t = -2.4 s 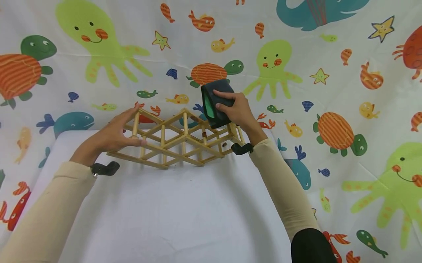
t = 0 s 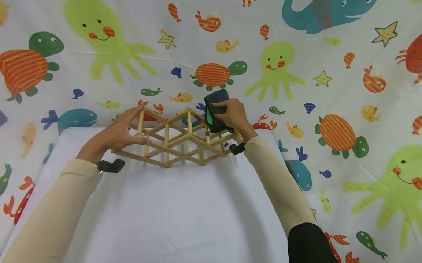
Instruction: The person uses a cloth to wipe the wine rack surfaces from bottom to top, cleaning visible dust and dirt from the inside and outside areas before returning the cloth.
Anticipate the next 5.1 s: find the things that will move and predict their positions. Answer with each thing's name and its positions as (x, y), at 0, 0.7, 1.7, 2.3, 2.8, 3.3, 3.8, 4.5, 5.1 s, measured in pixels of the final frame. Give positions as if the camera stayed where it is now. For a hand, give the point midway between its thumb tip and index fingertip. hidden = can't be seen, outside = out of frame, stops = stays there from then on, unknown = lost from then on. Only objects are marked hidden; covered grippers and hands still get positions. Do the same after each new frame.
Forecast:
dark gray and green cloth: (217, 111) (233, 112) (226, 103) (211, 118) (211, 120) (211, 120) (212, 120) (217, 109) (215, 110)
right hand: (210, 105) (227, 109) (219, 103) (204, 118) (205, 121) (205, 121) (204, 120) (208, 112) (208, 114)

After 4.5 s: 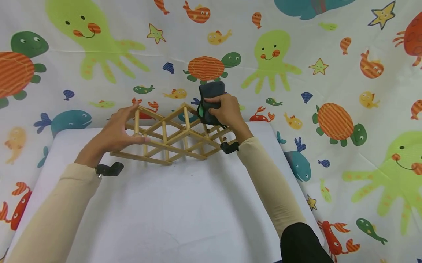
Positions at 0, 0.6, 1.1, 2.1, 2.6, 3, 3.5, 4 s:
dark gray and green cloth: (211, 103) (208, 105) (208, 112) (203, 114) (209, 117) (211, 126) (217, 123) (218, 122)
right hand: (202, 107) (202, 109) (201, 112) (197, 115) (199, 121) (205, 129) (212, 125) (213, 122)

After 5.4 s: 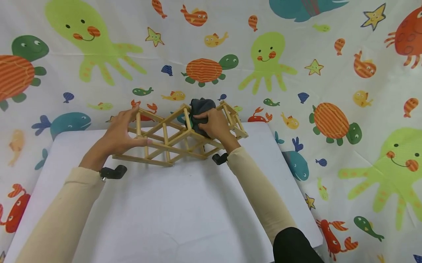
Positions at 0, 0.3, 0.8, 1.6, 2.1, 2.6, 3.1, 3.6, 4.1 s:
dark gray and green cloth: (201, 115) (214, 92) (204, 109) (202, 95) (204, 100) (203, 104) (212, 91) (192, 110) (193, 112)
right hand: (192, 117) (204, 93) (194, 108) (193, 96) (197, 101) (198, 104) (211, 87) (189, 106) (191, 109)

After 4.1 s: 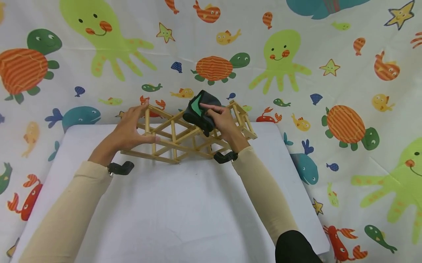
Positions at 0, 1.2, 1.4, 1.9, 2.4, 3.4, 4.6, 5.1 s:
dark gray and green cloth: (202, 111) (203, 114) (207, 114) (205, 119) (216, 127) (212, 103) (173, 101) (185, 91)
right hand: (200, 107) (200, 114) (203, 110) (199, 118) (213, 133) (202, 109) (168, 104) (175, 96)

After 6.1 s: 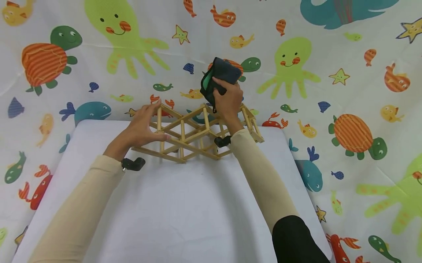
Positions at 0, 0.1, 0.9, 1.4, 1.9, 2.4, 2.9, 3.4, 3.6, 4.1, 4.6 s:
dark gray and green cloth: (219, 82) (218, 83) (224, 101) (244, 84) (188, 104) (181, 120) (181, 121) (179, 123) (180, 109) (175, 90) (173, 99)
right hand: (209, 82) (209, 83) (219, 101) (233, 84) (181, 107) (179, 127) (181, 127) (177, 130) (173, 114) (164, 90) (166, 103)

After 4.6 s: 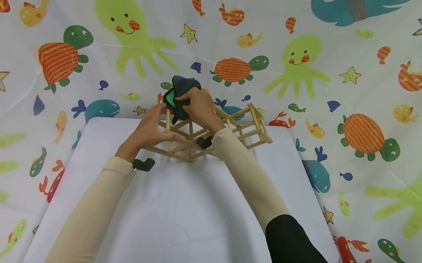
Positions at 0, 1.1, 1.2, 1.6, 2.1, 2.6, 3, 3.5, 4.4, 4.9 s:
dark gray and green cloth: (180, 97) (188, 104) (188, 103) (190, 106) (186, 90) (170, 113) (173, 104) (176, 97) (139, 98) (143, 105)
left hand: (170, 120) (171, 119) (171, 119) (171, 119) (148, 132) (144, 142) stops
right hand: (174, 102) (181, 106) (183, 106) (181, 108) (176, 95) (165, 114) (167, 108) (167, 102) (132, 103) (137, 111)

